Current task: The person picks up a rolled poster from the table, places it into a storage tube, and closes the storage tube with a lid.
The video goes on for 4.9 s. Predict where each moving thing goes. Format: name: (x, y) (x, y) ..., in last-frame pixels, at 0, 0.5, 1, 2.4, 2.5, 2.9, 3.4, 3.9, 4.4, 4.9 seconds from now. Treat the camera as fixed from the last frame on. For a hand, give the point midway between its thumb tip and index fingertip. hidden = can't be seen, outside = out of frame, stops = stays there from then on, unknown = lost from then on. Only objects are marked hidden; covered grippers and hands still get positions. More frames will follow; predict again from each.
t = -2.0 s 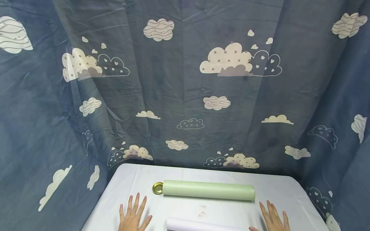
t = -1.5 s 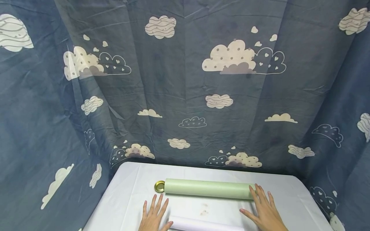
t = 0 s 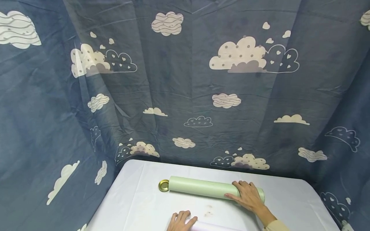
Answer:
light green storage tube: (217, 189) (220, 192) (238, 191) (260, 202) (261, 202) (260, 201) (261, 202) (257, 202) (254, 201) (254, 201)
rolled white poster: (211, 228) (204, 227) (181, 214) (166, 192) (166, 189) (168, 185) (169, 184) (171, 185) (176, 185) (178, 185)
left hand: (204, 224) (194, 221) (174, 211) (158, 190) (158, 188) (158, 185) (160, 182) (165, 182) (169, 182) (171, 181)
right hand: (234, 189) (238, 191) (256, 194) (278, 202) (278, 201) (279, 203) (279, 203) (275, 201) (271, 200) (271, 200)

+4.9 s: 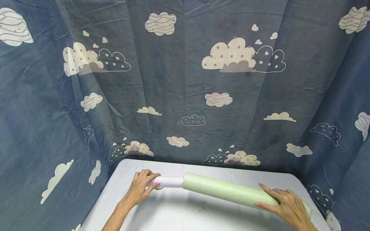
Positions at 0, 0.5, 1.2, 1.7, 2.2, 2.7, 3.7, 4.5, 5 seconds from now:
light green storage tube: (245, 195) (242, 196) (239, 195) (236, 194) (235, 193) (238, 194) (235, 194) (234, 194) (237, 196)
left hand: (166, 179) (172, 180) (178, 180) (181, 180) (181, 179) (166, 174) (174, 178) (179, 182) (165, 181)
right hand: (261, 194) (259, 194) (255, 193) (252, 192) (252, 191) (254, 192) (252, 192) (251, 194) (255, 196)

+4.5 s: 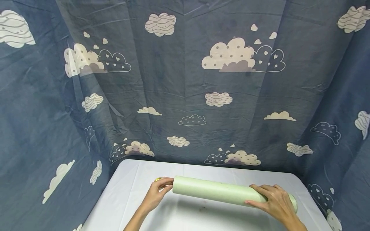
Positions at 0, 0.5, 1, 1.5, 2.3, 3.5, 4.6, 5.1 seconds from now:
light green storage tube: (234, 194) (238, 195) (240, 197) (239, 199) (238, 198) (233, 198) (224, 198) (215, 199)
left hand: (180, 182) (166, 181) (168, 181) (170, 182) (168, 175) (179, 181) (183, 188) (175, 188)
right hand: (252, 193) (255, 195) (257, 198) (256, 199) (255, 198) (250, 197) (244, 196) (248, 199)

